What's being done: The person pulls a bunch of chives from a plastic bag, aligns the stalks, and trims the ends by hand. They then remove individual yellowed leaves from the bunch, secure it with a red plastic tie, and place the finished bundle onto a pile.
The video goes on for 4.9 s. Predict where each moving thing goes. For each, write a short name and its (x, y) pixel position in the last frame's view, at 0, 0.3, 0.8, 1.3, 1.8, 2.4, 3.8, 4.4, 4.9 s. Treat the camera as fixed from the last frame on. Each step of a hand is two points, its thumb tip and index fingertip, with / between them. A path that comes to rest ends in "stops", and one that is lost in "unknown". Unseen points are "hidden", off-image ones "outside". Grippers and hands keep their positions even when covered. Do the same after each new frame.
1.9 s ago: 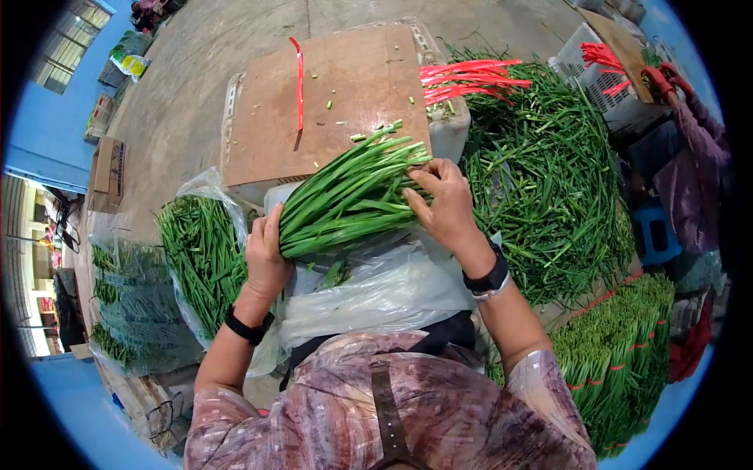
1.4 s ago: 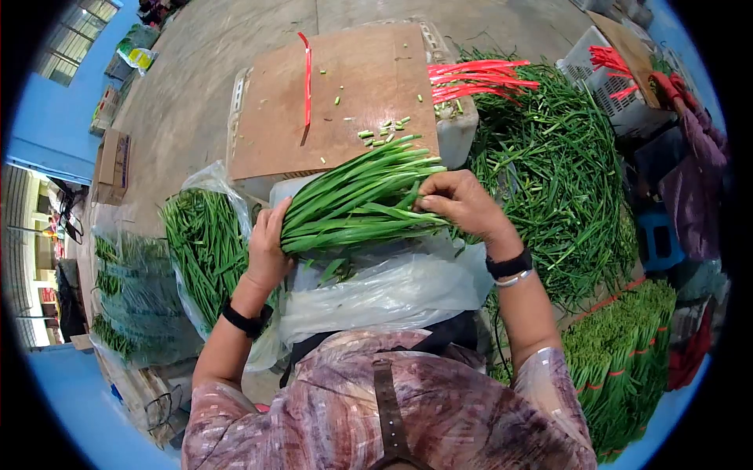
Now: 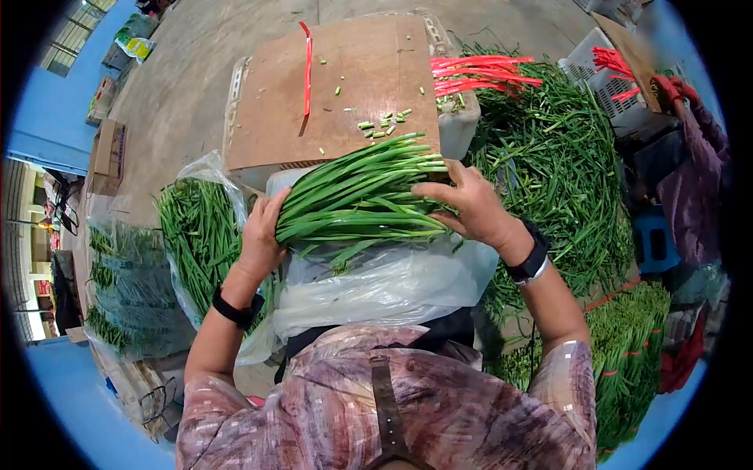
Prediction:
bunch of green chives: (353, 200) (353, 201) (349, 200) (337, 229) (342, 231) (346, 232) (328, 250) (342, 246) (350, 220)
left hand: (286, 230)/(288, 188) (285, 230)/(287, 188) (283, 231)/(285, 187) (284, 230)/(260, 189) (285, 235)/(285, 208) (286, 237)/(287, 212) (283, 242)/(283, 217) (282, 239)/(284, 214) (270, 261)/(287, 235)
right hand: (436, 215)/(420, 188) (431, 214)/(427, 203) (510, 205)/(510, 182) (422, 284)/(397, 265) (423, 278)/(413, 258) (499, 245)/(497, 229) (403, 211)/(403, 209) (527, 220)/(537, 207) (524, 195)/(522, 185)

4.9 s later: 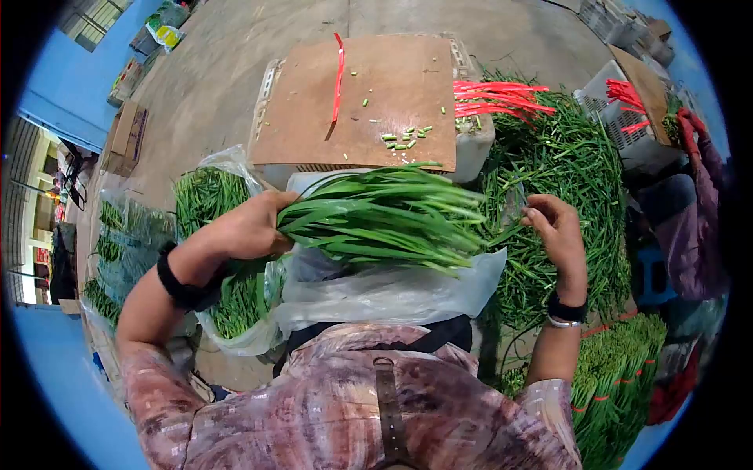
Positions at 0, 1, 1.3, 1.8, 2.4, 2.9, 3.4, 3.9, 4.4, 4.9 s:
bunch of green chives: (371, 217) (338, 242) (347, 240) (346, 238) (354, 239) (349, 238) (352, 243) (353, 241) (343, 241) (341, 239)
left hand: (292, 247)/(310, 225) (298, 304)/(325, 310) (314, 298)/(343, 286) (313, 300)/(343, 293) (319, 298)/(345, 291) (320, 297)/(346, 287) (328, 302)/(351, 286) (334, 304)/(352, 281) (320, 296)/(348, 287) (307, 293)/(345, 281)
right hand: (529, 211)/(527, 202) (441, 193)/(441, 172) (455, 220)/(456, 205) (410, 192)/(414, 173) (454, 203)/(450, 200) (470, 168)/(472, 148) (443, 211)/(443, 191) (409, 147)/(409, 126) (401, 207)/(411, 196) (392, 194)/(395, 186)

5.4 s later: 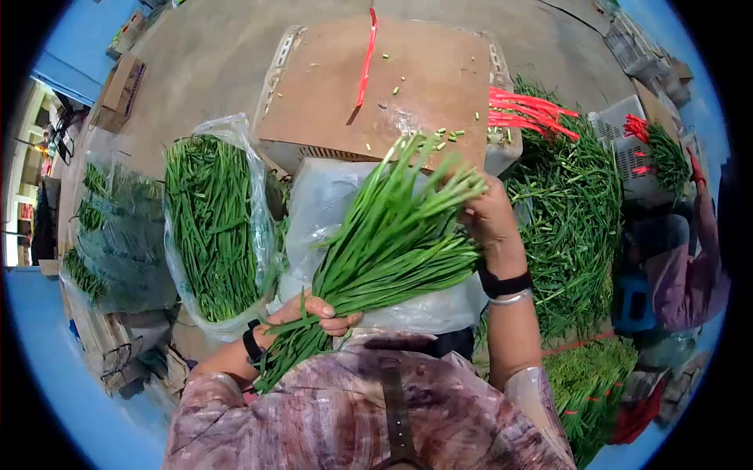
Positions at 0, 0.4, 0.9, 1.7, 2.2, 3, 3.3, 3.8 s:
left hand: (332, 311)/(363, 301) (341, 318)/(364, 304) (349, 327)/(366, 300) (342, 324)/(367, 303) (353, 330)/(368, 297) (347, 325)/(365, 301) (354, 327)/(368, 300) (357, 330)/(368, 301)
right hand: (450, 189)/(444, 178) (472, 219)/(468, 211) (488, 212)/(483, 208) (459, 211)/(459, 207) (551, 195)/(551, 188) (447, 255)/(445, 243) (433, 262)/(442, 250) (415, 312)/(420, 306)

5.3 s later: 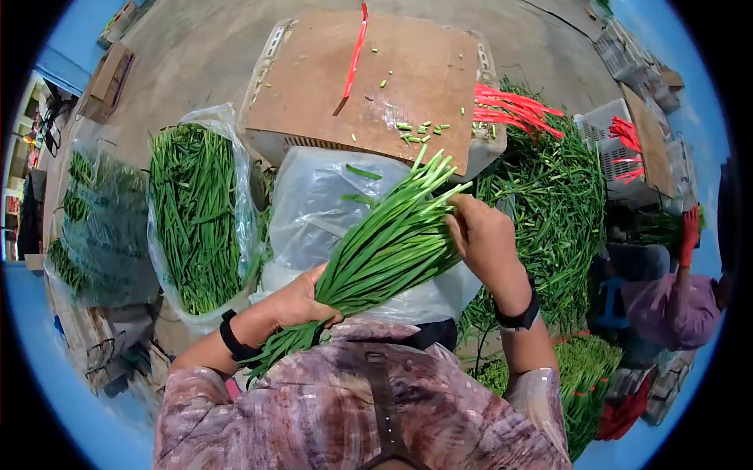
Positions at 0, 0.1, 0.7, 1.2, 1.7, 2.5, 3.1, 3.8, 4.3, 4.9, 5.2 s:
bunch of green chives: (374, 253) (372, 252) (377, 249) (383, 249) (378, 256) (384, 266) (322, 274) (533, 91) (463, 122) (420, 91) (423, 95)
left hand: (340, 318)/(360, 272) (342, 317)/(361, 268) (342, 314)/(360, 267) (339, 316)/(353, 273) (327, 315)/(342, 275) (334, 320)/(353, 257) (327, 299)/(340, 282) (176, 42)/(254, 19) (384, 156)/(426, 159) (411, 134)/(425, 138) (412, 146)/(429, 146)
right hand: (449, 220)/(451, 209) (444, 225)/(449, 216) (539, 194)/(546, 180) (536, 185)/(529, 177) (430, 271)/(438, 250) (456, 266)/(457, 242) (342, 258)/(316, 231) (524, 94)/(511, 55) (492, 83)/(456, 54) (454, 71)/(437, 78) (456, 98)/(453, 109)

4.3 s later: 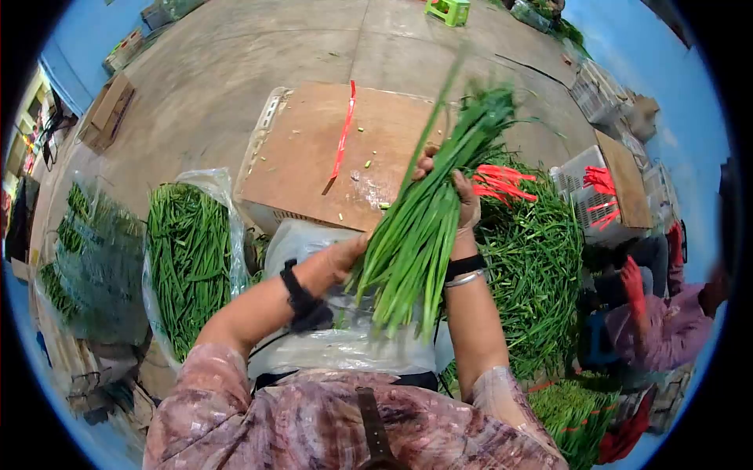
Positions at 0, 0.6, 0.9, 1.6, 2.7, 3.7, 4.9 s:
bunch of green chives: (435, 211) (401, 175) (403, 178) (396, 178) (399, 184) (402, 187) (407, 184)
left hand: (367, 243)/(404, 242) (392, 217)/(404, 219) (392, 227)/(408, 225) (402, 224)/(408, 222) (406, 251)/(404, 236) (405, 251)/(405, 234) (418, 251)/(410, 227)
right hand: (461, 175)/(431, 149) (432, 154)/(417, 159) (432, 181)/(430, 191) (410, 195)/(415, 181) (427, 124)/(427, 130) (485, 68)/(479, 71) (445, 141)/(433, 137)

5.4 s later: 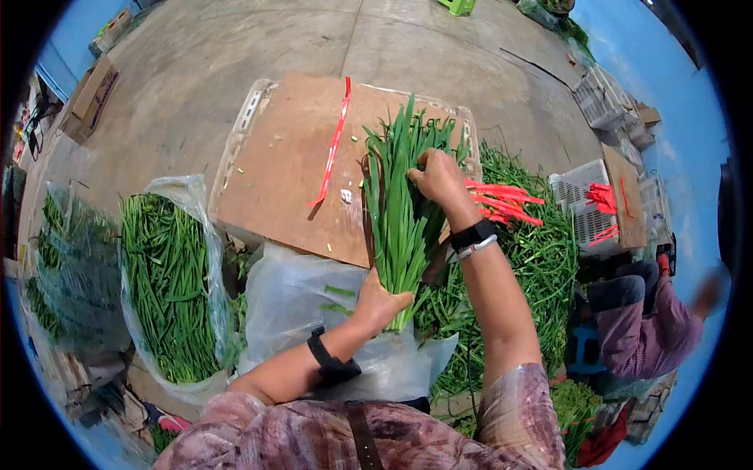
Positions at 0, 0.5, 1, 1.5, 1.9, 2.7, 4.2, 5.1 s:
bunch of green chives: (402, 214) (403, 211) (404, 214) (403, 217) (413, 214) (416, 216) (420, 213) (397, 224)
left hand: (410, 294)/(402, 269) (408, 293)/(402, 268) (408, 293)/(400, 267) (409, 289)/(404, 261) (414, 288)/(405, 264) (415, 293)/(388, 260) (417, 282)/(391, 258) (405, 295)/(410, 276)
right hand: (413, 173)/(422, 161) (415, 172)/(413, 168) (419, 155)/(428, 163) (516, 226)/(511, 234) (614, 238)/(622, 230) (429, 173)/(425, 165) (546, 210)/(542, 223) (439, 302)/(436, 310)

